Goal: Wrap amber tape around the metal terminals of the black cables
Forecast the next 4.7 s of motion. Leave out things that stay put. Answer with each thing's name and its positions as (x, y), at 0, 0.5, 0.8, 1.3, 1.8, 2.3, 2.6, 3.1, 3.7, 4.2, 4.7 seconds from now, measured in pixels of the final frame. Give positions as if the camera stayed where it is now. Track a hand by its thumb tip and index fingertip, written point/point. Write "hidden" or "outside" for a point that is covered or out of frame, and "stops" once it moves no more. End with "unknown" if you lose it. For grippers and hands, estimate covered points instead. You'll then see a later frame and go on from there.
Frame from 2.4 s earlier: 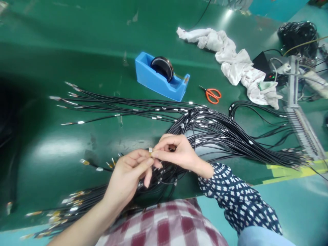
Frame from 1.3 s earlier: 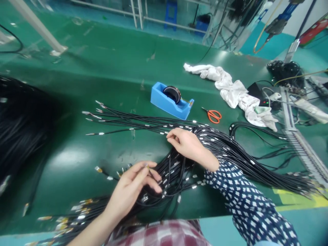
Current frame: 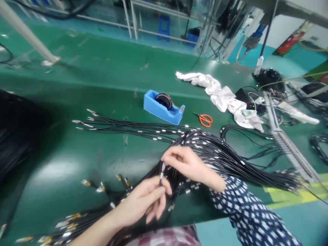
black cable with metal terminal: (162, 174) (157, 178) (158, 180) (160, 179) (159, 180) (158, 179) (160, 179) (149, 167) (147, 170) (144, 166) (153, 168)
piece of amber tape: hidden hidden hidden hidden hidden hidden (184, 110) (165, 151) (157, 171) (155, 167) (153, 168)
left hand: (168, 186)/(168, 193) (162, 178)/(164, 186) (160, 176)/(162, 182) (163, 177)/(167, 180) (163, 178)/(166, 181) (161, 176)/(160, 183) (164, 175)/(162, 182) (153, 166)/(154, 166) (155, 170)/(152, 177) (151, 167)/(150, 167) (154, 171)/(155, 162)
right hand: (165, 159)/(164, 163) (155, 164)/(162, 171) (156, 164)/(164, 171) (185, 107)/(183, 110) (182, 108)/(182, 110) (186, 110)/(186, 113) (186, 111)/(185, 113) (168, 145)/(166, 149) (160, 166)/(155, 172) (154, 169)/(156, 169) (154, 169)/(156, 170)

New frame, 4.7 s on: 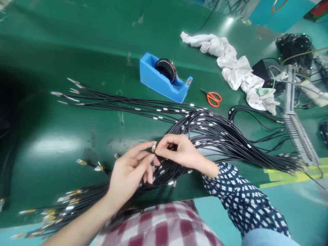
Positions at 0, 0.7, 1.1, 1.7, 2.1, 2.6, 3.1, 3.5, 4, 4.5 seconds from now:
black cable with metal terminal: (154, 150) (154, 150) (153, 150) (155, 153) (155, 154) (155, 155) (154, 155) (156, 158) (143, 168) (122, 170)
black cable with metal terminal: hidden hidden hidden hidden hidden hidden hidden hidden (128, 111) (138, 131)
piece of amber tape: (154, 150) (153, 150) (153, 150) (154, 154) (153, 155) (153, 154) (153, 154) (154, 156) (137, 162) (116, 169)
left hand: (155, 154)/(155, 144) (154, 154)/(156, 144) (152, 151)/(154, 146) (157, 158)/(155, 163) (157, 158)/(158, 163) (158, 157)/(153, 161) (157, 158)/(158, 164) (159, 159)/(159, 171) (144, 158)/(130, 171) (114, 122)/(121, 118)
right hand: (155, 153)/(157, 153) (154, 150)/(158, 151) (153, 152)/(157, 154) (154, 155)/(156, 153) (155, 154)/(155, 154) (155, 153)/(155, 153) (155, 155)/(153, 152) (154, 152)/(154, 155) (166, 119)/(168, 121) (171, 133)/(170, 134)

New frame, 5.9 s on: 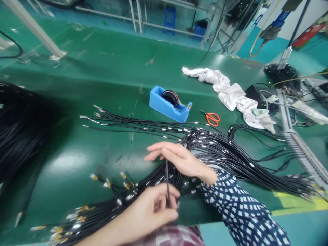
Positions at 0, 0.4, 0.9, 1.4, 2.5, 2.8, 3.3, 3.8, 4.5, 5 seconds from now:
black cable with metal terminal: (168, 181) (158, 171) (155, 171) (155, 168) (158, 174) (157, 175) (160, 179) (160, 178) (152, 174) (154, 177)
orange-handled scissors: (211, 118) (211, 118) (211, 118) (211, 118) (183, 169) (184, 170) (186, 177) (185, 175) (215, 121) (215, 122)
left hand: (177, 208)/(178, 199) (165, 173)/(166, 179) (162, 170)/(166, 174) (157, 167)/(158, 168) (161, 175)/(164, 175) (162, 175)/(165, 176) (163, 178)/(166, 179) (163, 179)/(166, 180) (150, 173)/(155, 176) unknown
right hand: (162, 150)/(147, 149) (163, 155)/(155, 157) (181, 139)/(178, 140) (216, 120)/(214, 116) (181, 169)/(193, 167) (183, 170)/(194, 169) (181, 178)/(195, 175) (181, 177)/(194, 173) (213, 121)/(214, 120) (192, 104)/(189, 105)

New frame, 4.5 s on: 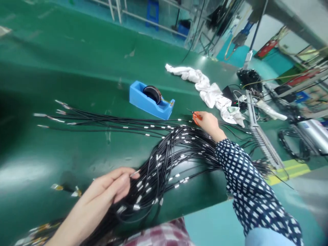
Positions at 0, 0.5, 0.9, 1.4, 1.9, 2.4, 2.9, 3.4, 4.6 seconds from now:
black cable with metal terminal: (133, 174) (135, 178) (136, 181) (136, 179) (132, 176) (136, 185) (131, 177) (135, 171) (132, 173)
piece of amber tape: hidden hidden hidden hidden hidden (174, 103) (170, 120) (143, 173) (145, 166)
right hand: (195, 118)/(195, 116) (175, 101)/(172, 102) (170, 102)/(169, 105) (174, 103)/(175, 106) (175, 105)/(176, 108) (174, 102)/(177, 106) (170, 122)/(169, 125) (149, 164)/(143, 174) (144, 167)/(144, 169)

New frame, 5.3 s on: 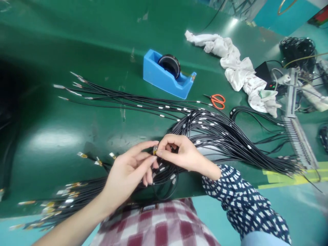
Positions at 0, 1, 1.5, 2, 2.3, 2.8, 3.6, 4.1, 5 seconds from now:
black cable with metal terminal: (155, 152) (155, 152) (156, 154) (156, 153) (155, 152) (156, 156) (153, 150) (153, 152) (124, 152)
piece of amber tape: (155, 152) (154, 153) (156, 154) (155, 153) (155, 152) (156, 156) (153, 149) (153, 151) (123, 150)
left hand: (157, 155)/(157, 143) (158, 155)/(153, 152) (160, 155)/(155, 163) (159, 156)/(156, 164) (161, 158)/(155, 161) (159, 161)/(158, 167) (158, 153)/(160, 160) (158, 154)/(159, 162) (127, 150)/(129, 152)
right hand: (157, 152)/(160, 155) (156, 154)/(159, 155) (157, 156)/(158, 154) (156, 156)/(158, 153) (155, 155)/(159, 154) (157, 160)/(160, 154) (160, 140)/(157, 143) (155, 145)/(153, 150) (176, 135)/(168, 135)

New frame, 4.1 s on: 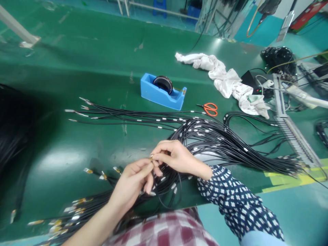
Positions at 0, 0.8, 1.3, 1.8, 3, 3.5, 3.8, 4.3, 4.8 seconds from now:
black cable with metal terminal: (152, 161) (126, 164) (39, 192) outside (36, 191) (54, 182) (58, 187) (66, 181) (70, 180)
piece of amber tape: (152, 161) (125, 162) hidden hidden hidden hidden hidden hidden hidden
left hand: (156, 163)/(158, 171) (129, 161)/(131, 163) unknown
right hand: (153, 155)/(152, 159) (173, 145)/(165, 145) (143, 162)/(142, 163) (13, 238)/(17, 238) (34, 199)/(44, 202) (46, 192)/(60, 197) (57, 188)/(68, 195) (61, 181)/(77, 195) (65, 181)/(83, 193)

